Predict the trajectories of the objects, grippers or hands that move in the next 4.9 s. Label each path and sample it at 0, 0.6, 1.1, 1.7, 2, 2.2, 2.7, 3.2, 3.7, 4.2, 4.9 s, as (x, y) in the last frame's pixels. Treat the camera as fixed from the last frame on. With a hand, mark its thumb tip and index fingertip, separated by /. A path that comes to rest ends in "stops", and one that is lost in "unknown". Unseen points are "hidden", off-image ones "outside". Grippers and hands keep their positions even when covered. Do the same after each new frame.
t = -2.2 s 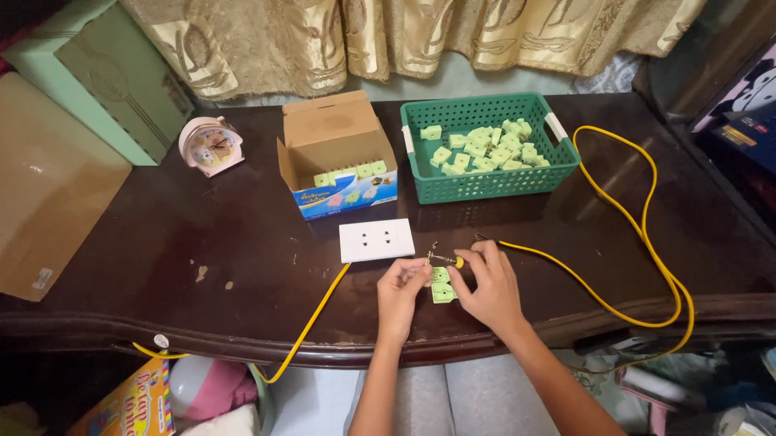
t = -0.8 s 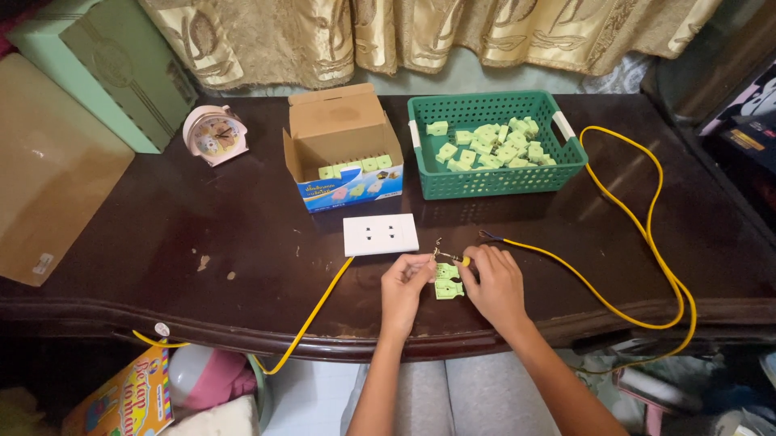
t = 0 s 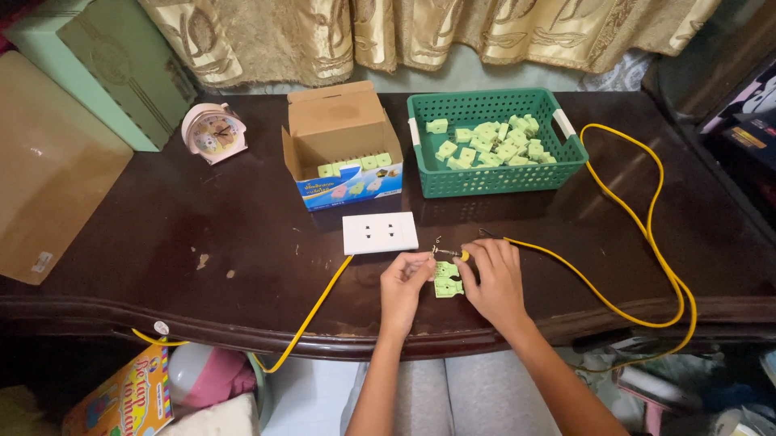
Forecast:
red and yellow screwdriver: (467, 256) (466, 256) (490, 234) (515, 222) (517, 225) (523, 227) stops
yellow electrical cable: (650, 234) (650, 234) (650, 234) (650, 234) (650, 234) (650, 237) (639, 219) stops
small metal plug pin: (434, 251) (434, 251) (429, 250) (424, 245) (427, 249) (430, 255) (433, 256) (429, 260) (424, 263) (422, 268) (427, 275)
left hand: (434, 264)/(431, 254) (434, 266)/(431, 255) (430, 263)/(426, 249) (421, 255)/(420, 249) (422, 258)/(419, 251) (428, 261)/(421, 249) (429, 263)/(421, 245) (424, 266)/(417, 251) (403, 272)/(394, 269) (406, 264)/(401, 268) (419, 271)/(419, 252)
right hand: (456, 261)/(463, 250) (459, 260)/(464, 248) (484, 240)/(491, 229) (505, 227)/(512, 212) (513, 232)/(517, 225) (510, 245)/(516, 243) (462, 262)/(464, 256) (464, 259)/(465, 256) (467, 263)/(463, 260) (465, 265)/(460, 262) (462, 277)/(456, 275)

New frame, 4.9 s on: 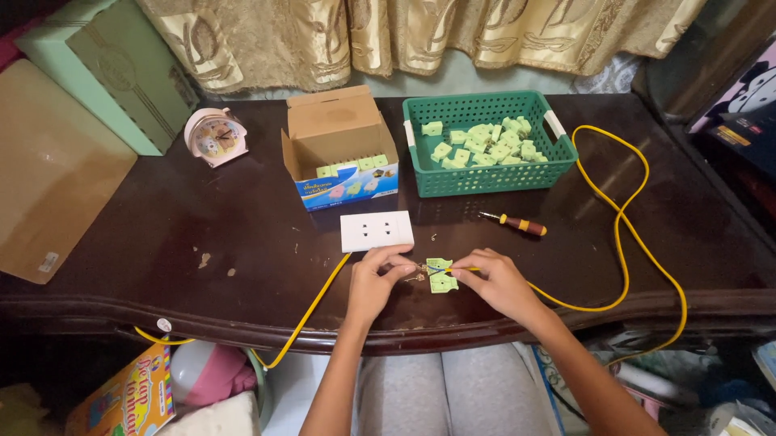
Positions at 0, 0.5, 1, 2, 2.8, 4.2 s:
light green plug cover half: (443, 283) (443, 283) (443, 283) (443, 283) (444, 297) (446, 263)
left hand: (414, 267)/(414, 249) (419, 263)/(424, 260) (419, 264)/(423, 270) (419, 271)/(418, 277) (444, 309)/(438, 295) (444, 270)/(437, 257)

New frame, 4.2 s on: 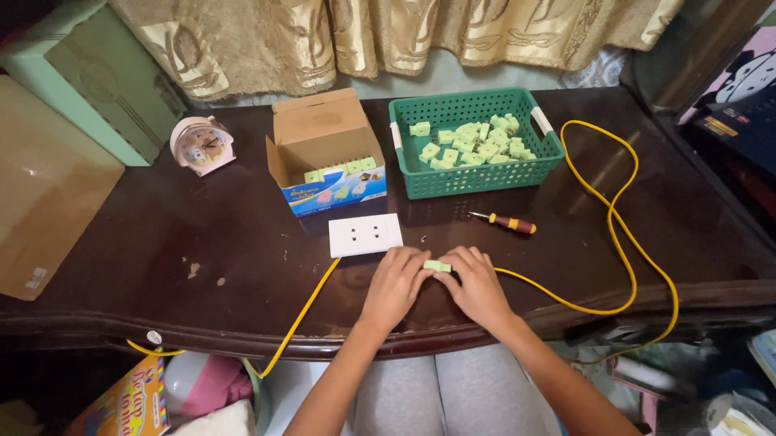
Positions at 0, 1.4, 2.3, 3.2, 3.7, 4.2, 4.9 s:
light green plug base half: (436, 268) (450, 249) (440, 238) (409, 237) stops
light green plug cover half: (436, 264) (450, 247) (440, 237) (409, 236) stops
left hand: (434, 271)/(427, 258) (430, 263)/(425, 264) (438, 245)/(434, 237) (414, 245)/(408, 238) (410, 249)/(407, 242) (413, 250)/(411, 243) (406, 247)/(409, 242)
right hand: (438, 275)/(438, 264) (446, 256)/(455, 252) (445, 244)/(438, 241) (434, 244)/(428, 233) (425, 242)/(428, 239) (419, 246)/(423, 243) (474, 224)/(481, 207)

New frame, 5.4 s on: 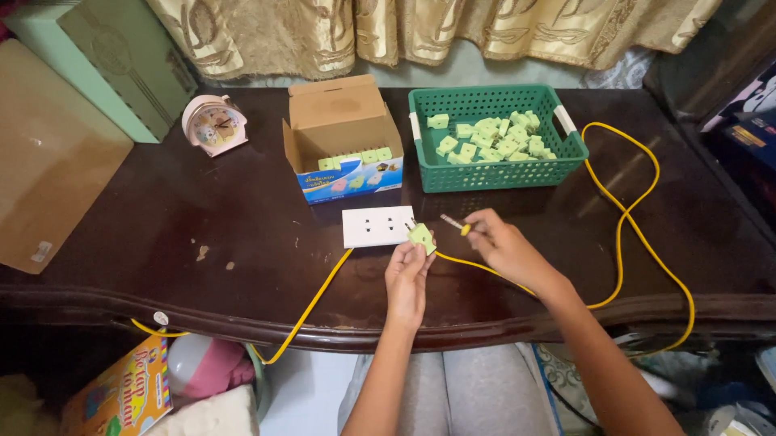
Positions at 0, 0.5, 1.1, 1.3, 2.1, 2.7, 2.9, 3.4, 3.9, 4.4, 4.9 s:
red and yellow screwdriver: (473, 233) (459, 246) (461, 245) (462, 244) (462, 246) stops
right hand: (470, 240)/(469, 224) (449, 251)/(458, 245) (444, 262)/(457, 238) (449, 253)/(462, 244) (453, 254)/(464, 249) (444, 265)/(459, 242) (449, 258)/(462, 247) (446, 240)/(456, 239) (454, 256)/(467, 252) (454, 232)/(457, 243) (455, 251)/(465, 254)

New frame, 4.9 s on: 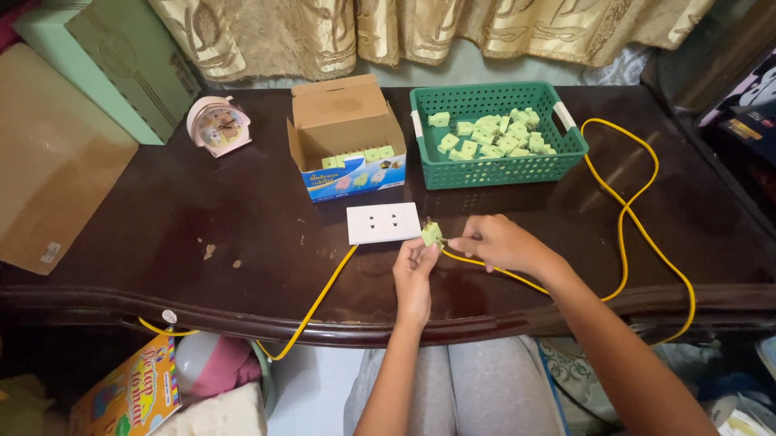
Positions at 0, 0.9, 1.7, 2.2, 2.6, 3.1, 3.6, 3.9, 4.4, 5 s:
red and yellow screwdriver: (466, 243) (469, 242) (466, 251) (469, 263) (469, 269) (463, 261) (464, 268) (484, 222) (499, 206) (511, 207)
left hand: (435, 246)/(431, 238) (435, 247)/(432, 239) (434, 248)/(432, 240) (431, 246)/(430, 238) (434, 248)/(433, 240) (430, 247)/(430, 237) (428, 247)/(427, 237) (427, 241)/(423, 226) (428, 241)/(425, 226) (429, 232)/(422, 216)
right hand: (457, 245)/(467, 248) (457, 257)/(467, 252) (450, 260)/(463, 260) (448, 235)/(465, 265) (445, 250)/(453, 261) (450, 249)/(449, 267) (448, 242)/(453, 267) (473, 222)/(475, 222) (488, 208)/(494, 200) (452, 239)/(449, 255)

